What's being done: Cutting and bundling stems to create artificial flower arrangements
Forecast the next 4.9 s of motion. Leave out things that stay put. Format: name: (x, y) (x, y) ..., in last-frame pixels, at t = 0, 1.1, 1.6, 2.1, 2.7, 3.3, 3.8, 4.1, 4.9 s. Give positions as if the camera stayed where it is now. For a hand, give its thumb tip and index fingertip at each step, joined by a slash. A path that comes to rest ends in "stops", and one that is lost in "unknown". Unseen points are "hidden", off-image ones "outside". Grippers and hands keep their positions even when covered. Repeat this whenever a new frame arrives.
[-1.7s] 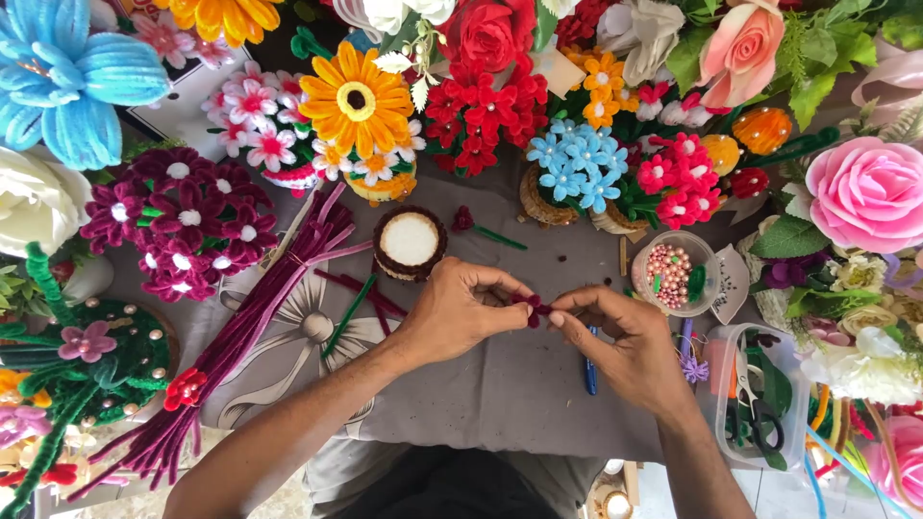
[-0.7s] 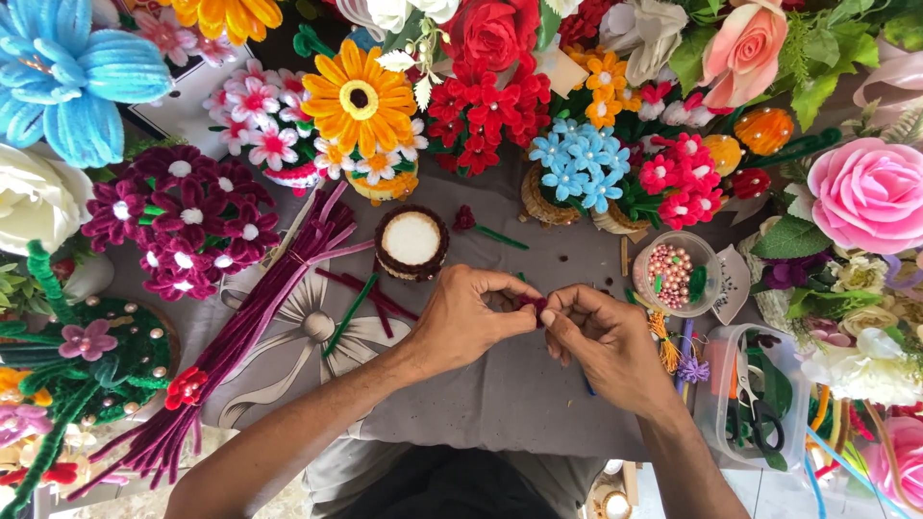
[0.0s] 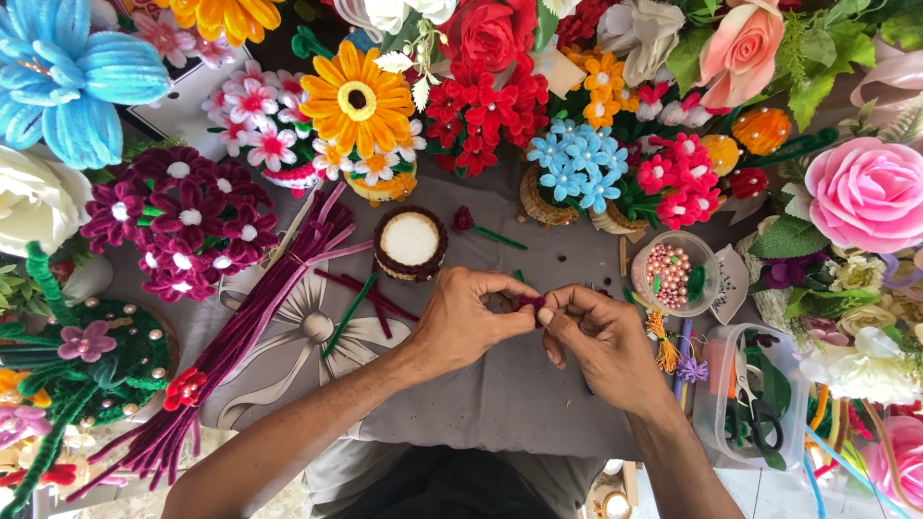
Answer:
small maroon pipe-cleaner flower with green stem: (534, 306) (538, 302) (544, 287) (543, 291) (540, 288) (551, 291) (541, 295) stops
left hand: (535, 309)/(537, 300) (544, 309)/(541, 278) (549, 310)/(545, 264) (544, 301)/(554, 273) (541, 297)/(545, 266) (547, 303)/(552, 274) (543, 304)/(543, 277) stops
right hand: (543, 312)/(539, 323) (552, 298)/(551, 300) (565, 283)/(564, 283) (561, 286)/(559, 290) (553, 300)/(553, 278) (562, 294)/(562, 281) (553, 294)/(552, 291) (552, 290)/(552, 290) (550, 293)/(550, 299)

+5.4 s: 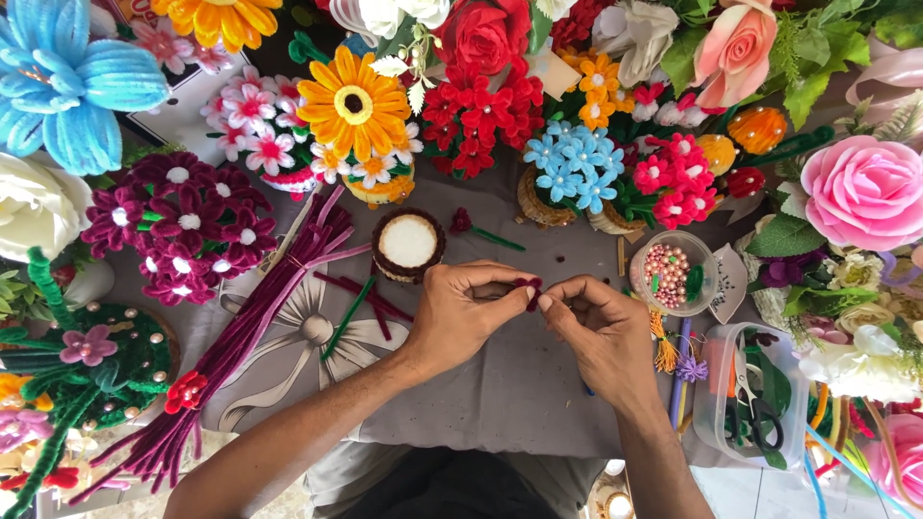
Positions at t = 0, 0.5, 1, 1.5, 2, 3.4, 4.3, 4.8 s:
small maroon pipe-cleaner flower with green stem: (531, 291) (534, 289) (553, 306) (547, 296) (539, 290) (528, 293) (524, 301) (525, 302)
left hand: (530, 292)/(532, 274) (523, 284)/(539, 267) (549, 335)/(559, 285) (539, 320)/(555, 283) (544, 311)/(547, 269) (528, 300)/(540, 273) (519, 305)/(533, 291) (523, 306)/(533, 297)
right hand: (543, 300)/(543, 306) (577, 288)/(566, 282) (540, 310)/(541, 303) (522, 331)/(514, 313) (525, 296)/(523, 289) (534, 290)/(537, 267) (538, 301)/(535, 306) (537, 309)/(530, 318)

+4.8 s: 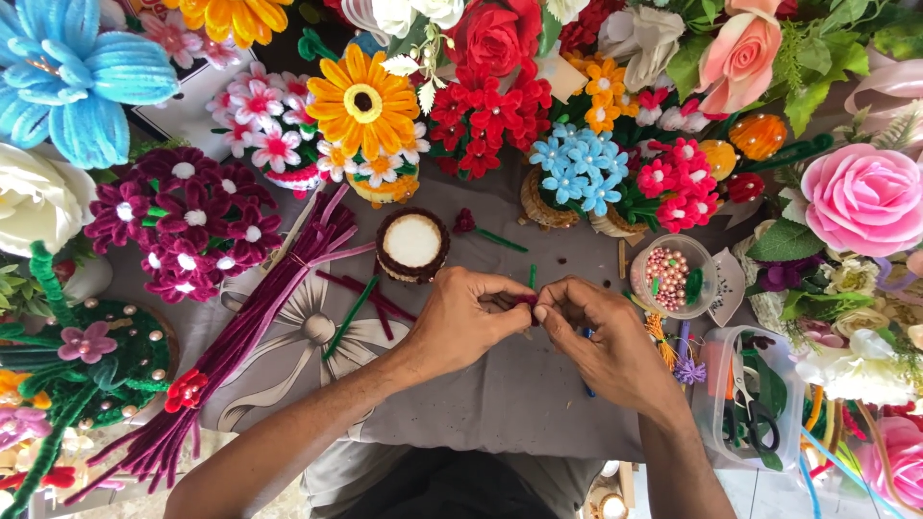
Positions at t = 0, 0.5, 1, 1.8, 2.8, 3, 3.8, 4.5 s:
small maroon pipe-cleaner flower with green stem: (529, 303) (525, 285) (526, 287) (550, 295) (546, 300) (545, 302) (535, 311) (533, 332)
left hand: (528, 307)/(538, 298) (521, 286)/(535, 270) (524, 289)/(535, 272) (556, 348)/(559, 275) (545, 299)/(550, 282) (544, 298)/(548, 286) (544, 315)/(550, 303) (543, 339)/(541, 332)
right hand: (542, 310)/(535, 318) (547, 301)/(544, 288) (535, 303)/(533, 308) (549, 294)/(543, 290) (558, 307)/(553, 303) (556, 307)/(551, 301) (563, 316)/(553, 311) (571, 354)/(565, 336)

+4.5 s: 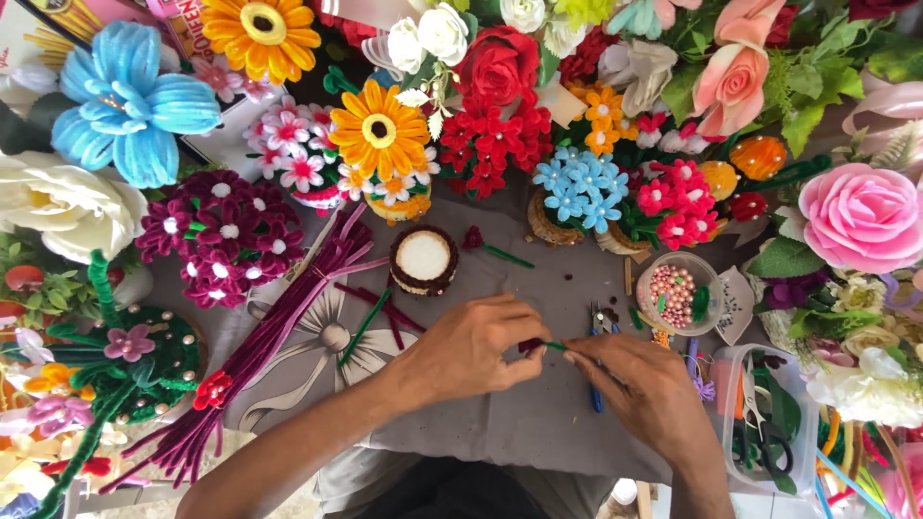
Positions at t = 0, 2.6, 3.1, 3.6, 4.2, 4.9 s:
small maroon pipe-cleaner flower with green stem: (537, 345) (488, 251) stops
tied bundle of maroon pipe cleaners: (270, 334) (270, 334) (270, 334) (290, 331) (299, 345) (310, 339)
green pipe-cleaner stem: (365, 326) (411, 337) (419, 337) stops
right hand: (573, 366)/(567, 348) (458, 345)/(457, 318) (346, 408)/(346, 388) (232, 469)/(235, 462) (233, 462)/(241, 483) (233, 458)/(252, 463)

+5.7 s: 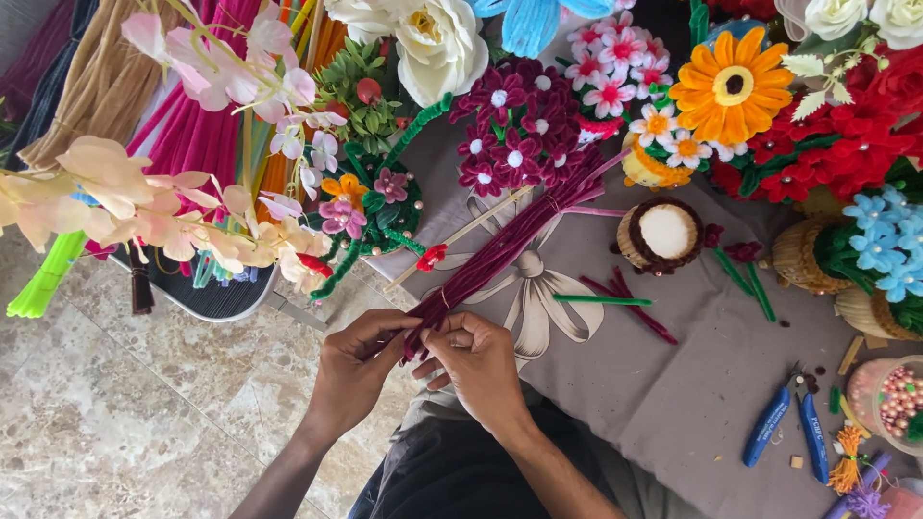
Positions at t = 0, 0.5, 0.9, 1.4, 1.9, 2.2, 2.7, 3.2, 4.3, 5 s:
tied bundle of maroon pipe cleaners: (498, 255) (496, 258) (496, 258) (498, 260) (500, 261) (499, 260) (508, 274) (523, 281) stops
left hand: (408, 335)/(421, 323) (407, 340)/(425, 326) (410, 345)/(427, 330) (415, 345)/(423, 328) (426, 355)/(428, 329) (433, 356)/(426, 331) (454, 374)/(475, 350) (436, 360)/(478, 356) (488, 328)/(487, 363) (502, 335)/(492, 370)
right hand: (422, 331)/(427, 339) (429, 336)/(430, 342) (425, 322)/(426, 341) (439, 332)/(446, 348) (434, 339)/(444, 352) (440, 342)/(443, 353) (459, 362)/(464, 385) (497, 378)/(499, 398) (472, 374)/(481, 404) (465, 380)/(473, 412)

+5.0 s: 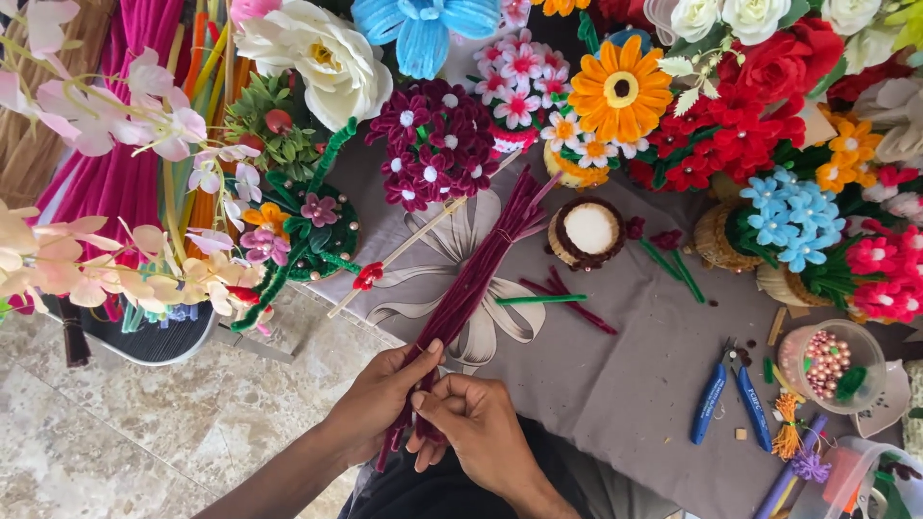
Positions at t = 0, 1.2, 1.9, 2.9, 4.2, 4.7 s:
tied bundle of maroon pipe cleaners: (470, 288) (476, 354) (568, 266) (558, 182) (499, 174) (448, 271)
few long maroon pipe cleaners: hidden hidden hidden (555, 449) (532, 413) (622, 441)
left hand: (445, 344)/(438, 379) (484, 460)/(477, 435) (580, 344)/(567, 380) (587, 245)/(576, 326) (535, 259)/(522, 323) (426, 398)/(405, 404)
right hand: (411, 393)/(422, 424) (483, 484)/(520, 499) (546, 440)/(551, 467) (559, 491)/(569, 510) (541, 448)/(542, 479) (637, 486)/(628, 506)

